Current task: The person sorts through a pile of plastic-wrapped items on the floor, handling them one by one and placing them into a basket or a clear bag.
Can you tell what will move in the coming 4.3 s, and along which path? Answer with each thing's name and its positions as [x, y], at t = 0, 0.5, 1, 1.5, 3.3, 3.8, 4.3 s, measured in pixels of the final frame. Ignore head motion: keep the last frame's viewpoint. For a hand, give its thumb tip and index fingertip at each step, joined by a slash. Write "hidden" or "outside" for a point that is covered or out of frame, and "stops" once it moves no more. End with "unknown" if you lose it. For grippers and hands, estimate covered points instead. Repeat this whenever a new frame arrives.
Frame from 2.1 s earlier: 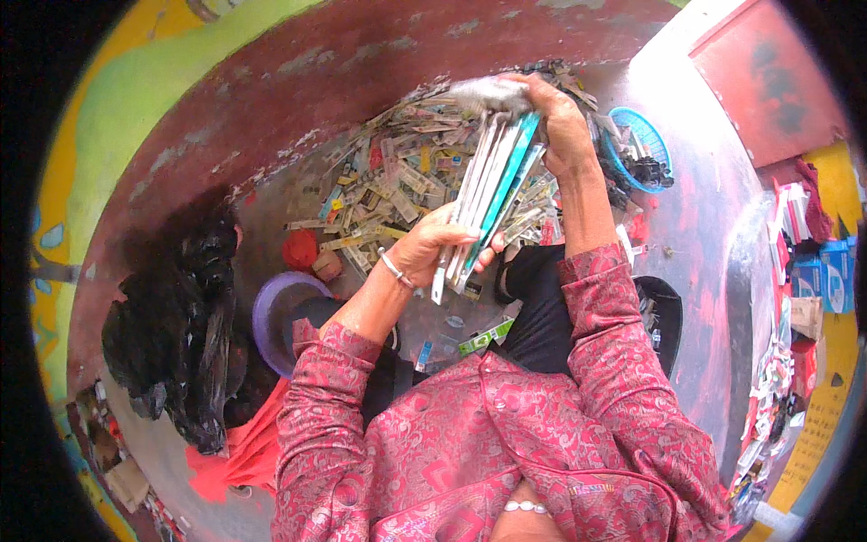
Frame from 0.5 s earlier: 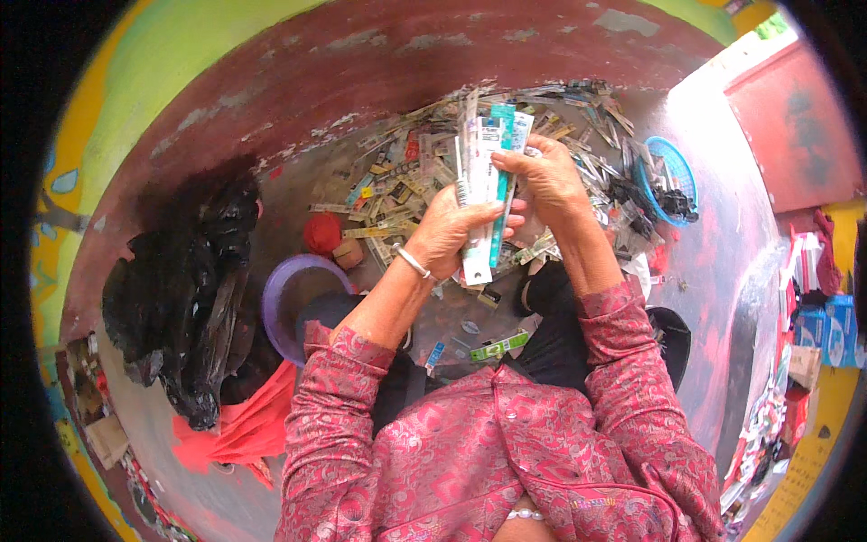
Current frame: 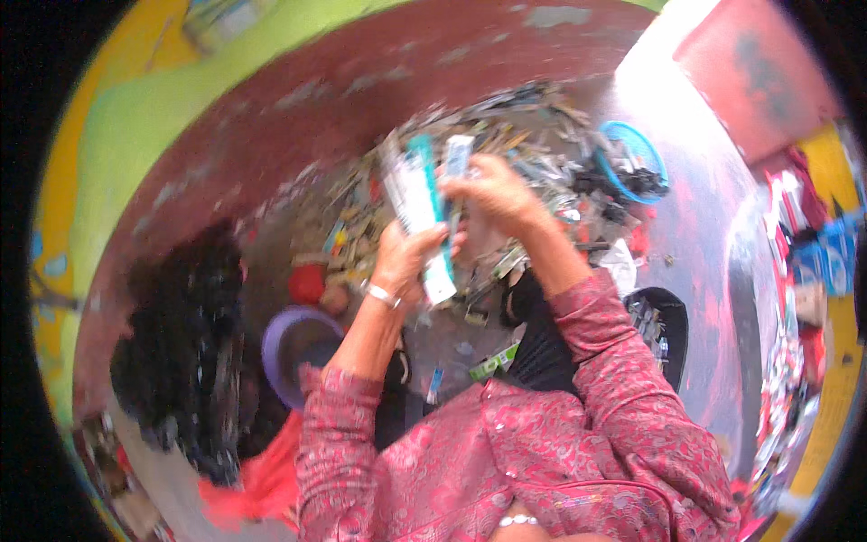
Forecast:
bundle of plastic-wrapped pen refills: [423, 210] [419, 204] [429, 214] [413, 232] [432, 245] [430, 215] [454, 225]
white cloth rag: hidden hidden hidden hidden [467, 233] [470, 234] [486, 245]
left hand: [447, 229]/[446, 212] [436, 210]/[436, 211] [435, 205]/[438, 208] [426, 196]/[429, 200] [446, 197]/[454, 184] [463, 226]/[458, 217] [484, 239]/[479, 237]
right hand: [442, 185]/[439, 183] [459, 169]/[462, 174] [442, 179]/[437, 185] [581, 228]/[563, 246] unknown

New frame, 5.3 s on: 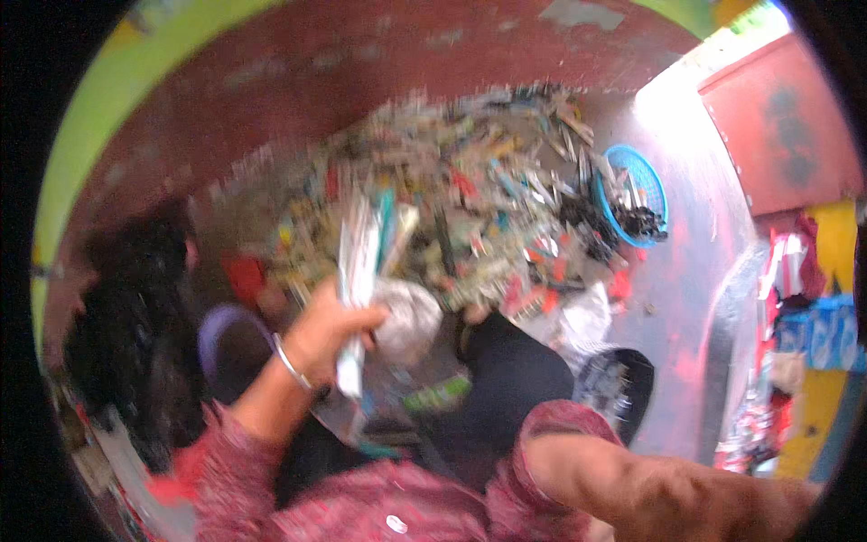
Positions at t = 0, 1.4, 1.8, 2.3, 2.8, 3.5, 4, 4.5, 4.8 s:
bundle of plastic-wrapped pen refills: [363, 271] [351, 279] [344, 265] [343, 277] [351, 276] [333, 246] [328, 257] [343, 262] [359, 273]
white cloth rag: [405, 318] [394, 326] [385, 317] [386, 316] [396, 312] [389, 276] [436, 263] [507, 198] [340, 258]
left hand: [386, 311]/[382, 295] [371, 306]/[375, 295] [365, 302]/[375, 283] [364, 295]/[363, 285] [380, 294]/[379, 283] [355, 272]/[363, 251] [350, 291]/[362, 256] [353, 306]/[380, 263] [388, 309]/[403, 266]
right hand: outside/[742, 495] outside outside unknown

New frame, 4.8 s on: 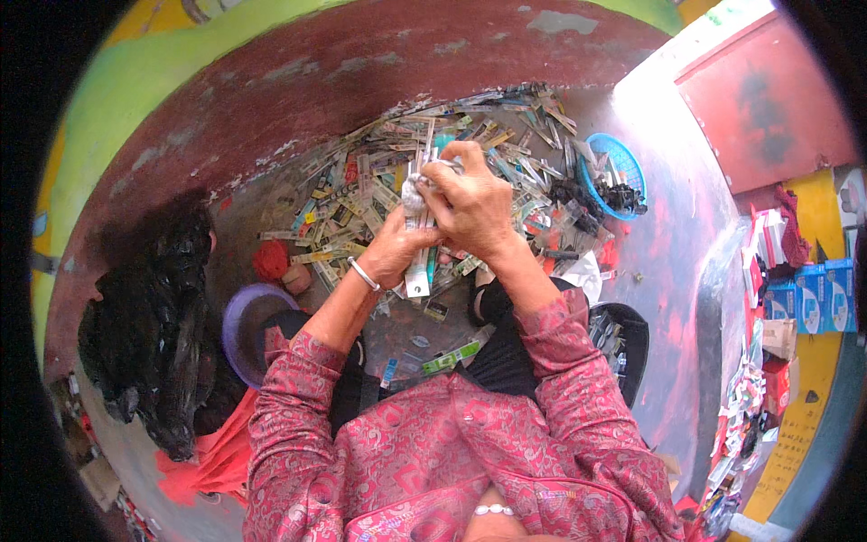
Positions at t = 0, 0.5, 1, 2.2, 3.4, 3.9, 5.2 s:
white cloth rag: [415, 194] [417, 200] [455, 185] [467, 213] [468, 220] [477, 156] hidden
left hand: [448, 231]/[452, 207] [447, 238]/[441, 218] [436, 239]/[432, 212] [420, 223]/[433, 198] [438, 226]/[440, 209] [439, 237]/[440, 219] [437, 243]/[445, 221]
right hand: [441, 175]/[445, 162] [444, 180]/[443, 167] [474, 152]/[482, 146] [447, 178]/[447, 183] [453, 169]/[447, 168] [480, 138]/[486, 134] [452, 164]/[463, 160]

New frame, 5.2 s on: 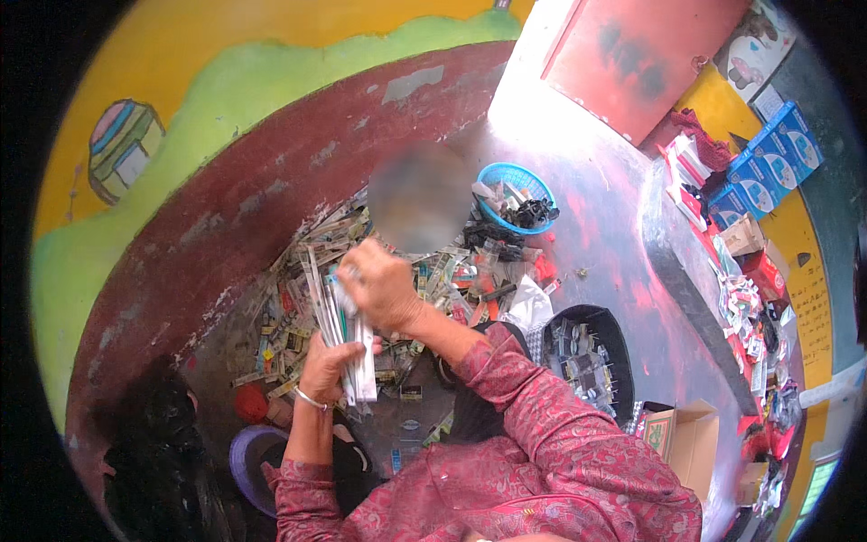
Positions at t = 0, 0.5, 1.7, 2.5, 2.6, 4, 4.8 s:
bundle of plastic-wrapped pen refills: [341, 328] [288, 315] [297, 326] [344, 331] [341, 332] [337, 331] [334, 323]
white cloth rag: hidden hidden [378, 347] [380, 306] [384, 295] [383, 309] [376, 322]
left hand: [364, 346]/[366, 323] [307, 319]/[314, 302] [306, 315]/[311, 293] [360, 342]/[361, 309] [354, 340]/[355, 305] [344, 334]/[354, 316] [355, 332]/[345, 313]
right hand: [348, 275]/[357, 267] [328, 335]/[333, 327] [345, 322]/[352, 320] [353, 240]/[366, 238] [362, 233]/[374, 231] [346, 286]/[351, 291] [342, 301]/[354, 296]

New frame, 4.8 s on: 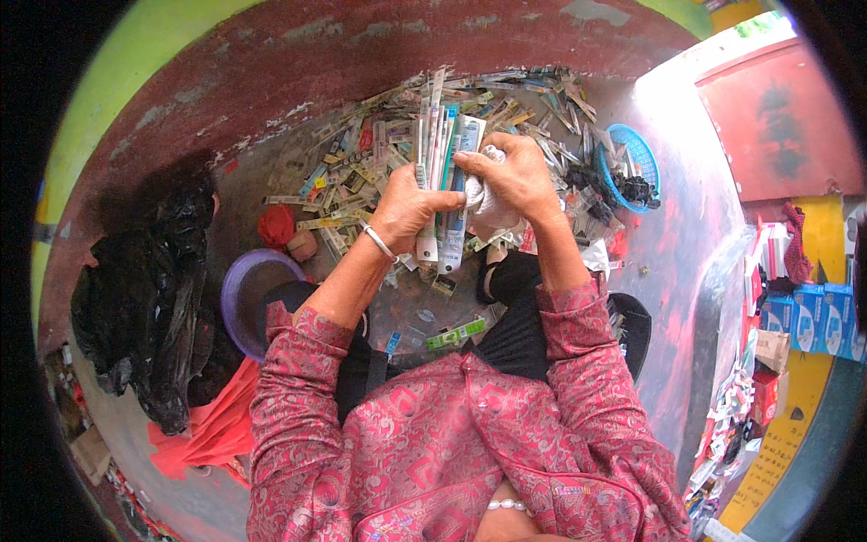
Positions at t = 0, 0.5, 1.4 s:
bundle of plastic-wrapped pen refills: [443, 176] [443, 180] [411, 156]
white cloth rag: [489, 199] [509, 198] [468, 190]
left hand: [464, 197]/[460, 173] [453, 188]/[459, 168] [435, 159]/[432, 129]
right hand: [467, 158]/[477, 161] [491, 156]/[488, 161] [482, 141]/[483, 142]

